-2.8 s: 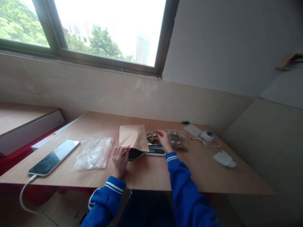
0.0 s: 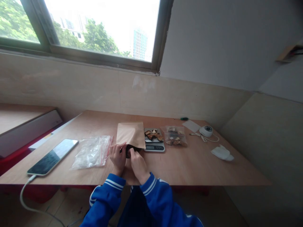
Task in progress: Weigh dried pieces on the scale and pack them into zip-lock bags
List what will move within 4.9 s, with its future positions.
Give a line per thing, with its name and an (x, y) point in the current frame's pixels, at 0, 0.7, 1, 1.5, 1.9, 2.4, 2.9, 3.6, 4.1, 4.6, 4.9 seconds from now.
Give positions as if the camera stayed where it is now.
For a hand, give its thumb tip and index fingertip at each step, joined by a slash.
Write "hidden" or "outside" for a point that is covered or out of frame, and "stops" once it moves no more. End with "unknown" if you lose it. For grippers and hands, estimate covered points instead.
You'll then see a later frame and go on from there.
brown kraft paper pouch: (131, 136) (131, 135) (129, 132) (127, 130) stops
clear zip-lock bag: hidden hidden hidden hidden (95, 151) (97, 147) (124, 138) (135, 142) (144, 141) (141, 142) (141, 142)
clear zip-lock bag: hidden hidden hidden hidden hidden hidden hidden hidden (127, 149) (135, 158) (135, 158)
left hand: (125, 146)/(125, 145) (125, 145)/(125, 144) (122, 142)/(122, 142) (118, 146)/(118, 141) (106, 152)/(102, 150) (104, 147)/(100, 151) (127, 153)/(126, 152) (136, 158)/(137, 150) (132, 147)/(130, 148) (137, 143)/(136, 148) (135, 144)/(135, 150)
right hand: (133, 157)/(128, 154) (159, 137)/(157, 133) (168, 148)/(165, 145) (169, 150)/(164, 148) (169, 150)/(164, 148) (167, 150)/(162, 149) (143, 157)/(140, 152) (138, 153)/(137, 153) (155, 146)/(152, 147) (157, 139)/(160, 135) (160, 138)/(160, 136)

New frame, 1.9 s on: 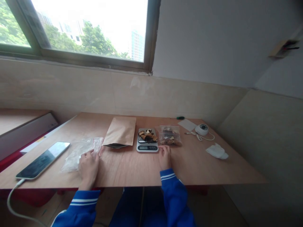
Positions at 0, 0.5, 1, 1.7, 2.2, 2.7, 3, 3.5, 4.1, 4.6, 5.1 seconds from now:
clear zip-lock bag: (86, 153) (88, 148) (113, 138) (125, 143) (134, 141) (133, 142) (133, 143) (137, 144) (135, 145) stops
clear zip-lock bag: hidden hidden hidden hidden (116, 149) (125, 159) stops
left hand: (98, 153)/(95, 151) (94, 149)/(91, 153) (115, 154)/(114, 153) (126, 159)/(126, 151) (121, 148)/(119, 149) (129, 143)/(128, 148) (126, 144)/(126, 150) (129, 146)/(126, 153) (127, 144)/(126, 152) stops
right hand: (162, 150)/(158, 148) (159, 150)/(154, 149) (132, 158)/(130, 153) (127, 153)/(127, 153) (145, 146)/(144, 148) (151, 139)/(154, 135) (153, 138)/(153, 136) (148, 133)/(148, 132) (142, 135)/(147, 128) (147, 138)/(153, 129) (153, 137)/(151, 134)

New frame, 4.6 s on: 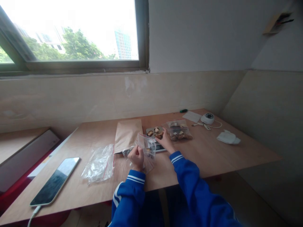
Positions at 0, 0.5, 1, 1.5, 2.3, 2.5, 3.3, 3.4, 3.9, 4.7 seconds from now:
clear zip-lock bag: (147, 146) (147, 145) (147, 145) (146, 146) (147, 145) (147, 145) (145, 144) (145, 143) (152, 135) (163, 150)
bunch of dried brown pieces: (156, 132) (158, 133) (159, 132) (149, 137) (149, 147) (149, 146) (146, 144) (146, 143) (151, 138) (164, 152)
left hand: (138, 147)/(139, 156) (138, 147)/(139, 155) (138, 147)/(139, 155) (138, 147)/(139, 155) (139, 147)/(140, 155) (139, 147)/(140, 155) (137, 146)/(140, 153) (136, 146)/(140, 153) (137, 146)/(138, 145) (152, 146)/(153, 147)
right hand: (157, 138)/(161, 127) (163, 135)/(160, 132) (164, 135)/(162, 133) (147, 140)/(146, 135) (151, 133)/(150, 132) (153, 130)/(152, 129) (148, 137)/(144, 135) (149, 140)/(148, 132) (163, 136)/(158, 136) (175, 143)/(173, 144)

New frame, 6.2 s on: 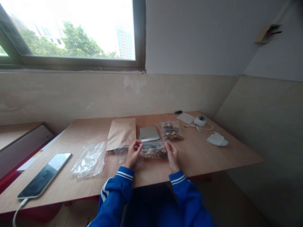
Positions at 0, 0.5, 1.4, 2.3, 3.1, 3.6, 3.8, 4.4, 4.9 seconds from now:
right hand: (167, 143)/(165, 144) (166, 143)/(164, 143) (164, 145)/(162, 144) (165, 144)/(163, 144) (162, 146)/(161, 145) (163, 145)/(161, 145) (163, 145)/(162, 145) (161, 147)/(161, 146) (159, 147)/(159, 146)

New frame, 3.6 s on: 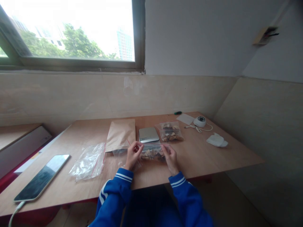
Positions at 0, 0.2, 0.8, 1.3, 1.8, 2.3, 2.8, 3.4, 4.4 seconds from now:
right hand: (163, 146)/(161, 146) (163, 146)/(161, 146) (160, 148)/(160, 147) (159, 148)/(158, 147) (159, 148)/(158, 148) (161, 148)/(160, 143) (155, 151)/(151, 144) (149, 145)/(147, 148) (155, 147)/(152, 149)

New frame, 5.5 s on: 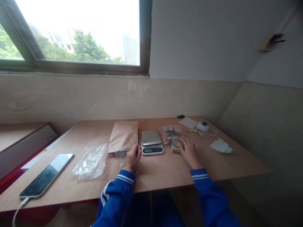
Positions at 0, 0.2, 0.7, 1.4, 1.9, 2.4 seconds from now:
left hand: (140, 148)/(140, 152) (133, 145)/(134, 144) (128, 148)/(129, 142) (125, 152)/(130, 153) (123, 151)/(126, 150) (120, 152)/(120, 150)
right hand: (179, 144)/(180, 138) (175, 147)/(176, 141) (178, 146)/(177, 140) (132, 153)/(128, 148) (135, 145)/(133, 146) (131, 145)/(129, 141)

